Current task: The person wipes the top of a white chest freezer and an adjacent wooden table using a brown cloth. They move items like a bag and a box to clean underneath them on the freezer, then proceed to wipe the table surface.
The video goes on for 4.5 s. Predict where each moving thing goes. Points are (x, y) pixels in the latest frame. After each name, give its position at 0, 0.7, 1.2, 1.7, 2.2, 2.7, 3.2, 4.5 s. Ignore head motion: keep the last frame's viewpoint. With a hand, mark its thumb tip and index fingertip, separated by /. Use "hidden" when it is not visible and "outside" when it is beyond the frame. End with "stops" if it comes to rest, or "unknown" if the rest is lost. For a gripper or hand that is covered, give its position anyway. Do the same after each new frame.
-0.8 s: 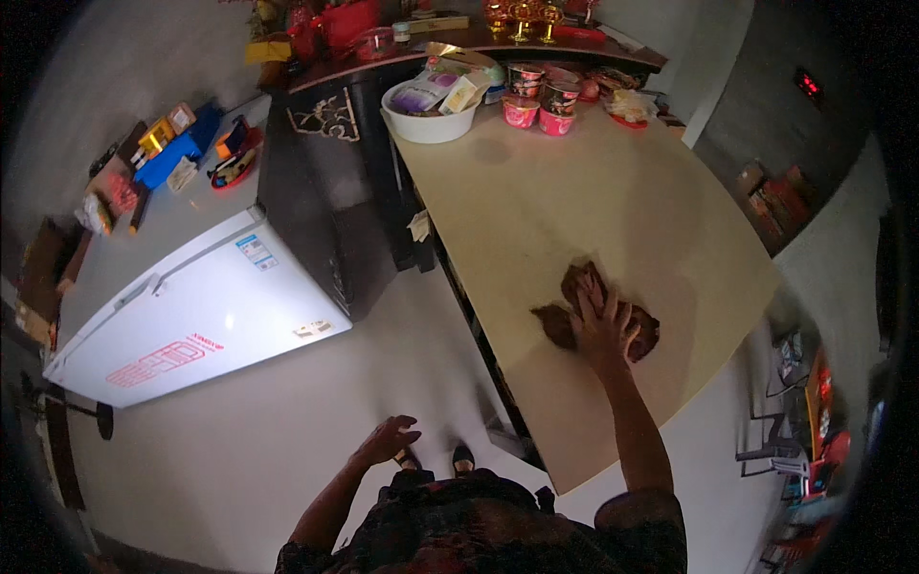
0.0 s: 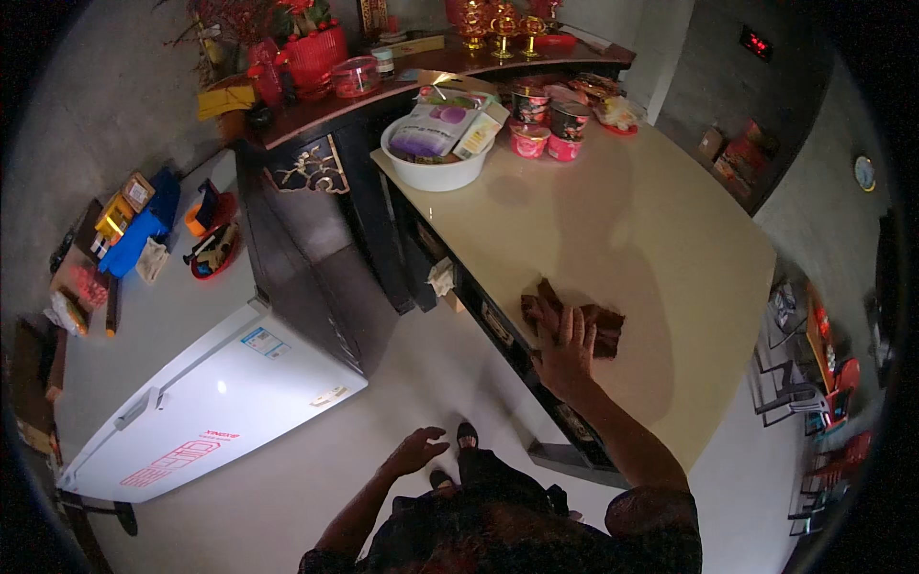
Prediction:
brown cloth: (573, 321) (446, 214) (555, 324) (659, 457) (686, 401) (706, 393) (672, 455) outside
left hand: (445, 446)/(442, 430) (424, 440)/(420, 431) (450, 444)/(452, 427) (560, 457)/(572, 440) (654, 465)/(670, 433) (653, 464)/(666, 425) (665, 467)/(678, 428) (648, 467)/(673, 438)
right hand: (533, 353)/(545, 319) (422, 242)/(412, 224) (522, 347)/(509, 329) (622, 461)/(637, 443) (667, 407)/(686, 391) (699, 387)/(719, 386) (651, 454)/(672, 444) outside

